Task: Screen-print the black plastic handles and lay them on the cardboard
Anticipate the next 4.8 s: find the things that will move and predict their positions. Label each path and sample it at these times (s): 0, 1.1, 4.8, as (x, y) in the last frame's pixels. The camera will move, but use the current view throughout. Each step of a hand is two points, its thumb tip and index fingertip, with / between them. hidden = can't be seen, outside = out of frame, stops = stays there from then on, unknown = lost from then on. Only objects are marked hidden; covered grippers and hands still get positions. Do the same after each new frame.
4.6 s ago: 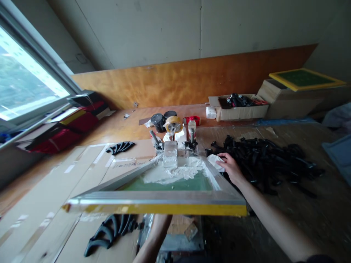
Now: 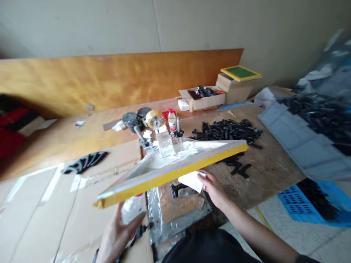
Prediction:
white tissue: (192, 180) (186, 188) hidden
clear plastic bottle with red cap: hidden (164, 200) (137, 144)
right hand: (199, 175)/(195, 171) (189, 185)/(187, 182) (187, 170)/(185, 171)

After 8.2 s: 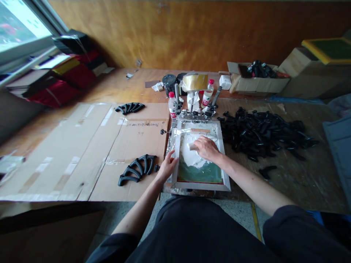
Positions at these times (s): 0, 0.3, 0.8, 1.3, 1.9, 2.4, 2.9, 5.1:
aluminium screen-printing frame with yellow edge: (200, 156) (200, 156) (200, 156) (221, 119) (220, 111) stops
ink-covered squeegee block: (195, 145) (202, 157) (194, 135) (196, 106) stops
bunch of nested black plastic handles: (138, 168) (138, 168) (138, 168) (138, 168) (138, 168) (130, 172) (121, 163) (128, 118)
black plastic handle: hidden hidden hidden (196, 154) (153, 165) (156, 160) stops
left hand: (177, 158)/(175, 151) (178, 158)/(175, 151) (176, 154)/(174, 148) (165, 117)/(174, 118) (133, 177)/(141, 180) (126, 182)/(134, 188) (119, 166)/(121, 174) (138, 158)/(131, 156)
right hand: (198, 149)/(196, 150) (201, 158)/(198, 161) (196, 138)/(193, 127) (204, 150)/(207, 150) (148, 171)/(149, 169) (149, 160)/(153, 161) (138, 167)/(139, 167) (227, 159)/(224, 153)

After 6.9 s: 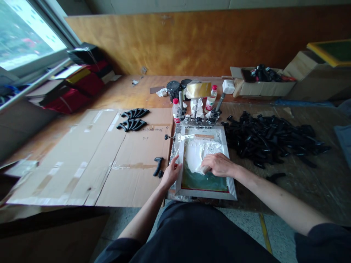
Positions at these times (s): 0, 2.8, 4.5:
aluminium screen-printing frame with yellow edge: (204, 162) (218, 132) (208, 160)
ink-covered squeegee block: (207, 168) (199, 115) (199, 115)
right hand: (208, 166)/(203, 169) (238, 162)/(231, 156) (233, 146)/(228, 146)

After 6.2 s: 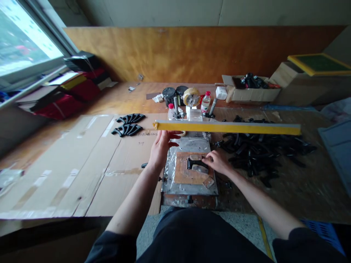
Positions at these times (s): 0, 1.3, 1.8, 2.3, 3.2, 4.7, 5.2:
aluminium screen-printing frame with yellow edge: (217, 127) (209, 131) (213, 128) (204, 165) (200, 164) (214, 128) (214, 128)
ink-covered squeegee block: (195, 115) (195, 115) (195, 115) (195, 115) (193, 165) (195, 117) (195, 117)
black plastic handle: (196, 164) hidden (140, 172) stops
black plastic handle: hidden (238, 160) (193, 165) hidden hidden hidden hidden
black plastic handle: hidden hidden hidden hidden hidden (237, 159) (195, 165)
right hand: (208, 156)/(211, 157) (242, 167)/(235, 164) (204, 164)/(194, 159) (226, 146)/(221, 143) (199, 168)/(193, 166) (240, 162)/(236, 160) (201, 164)/(193, 161)

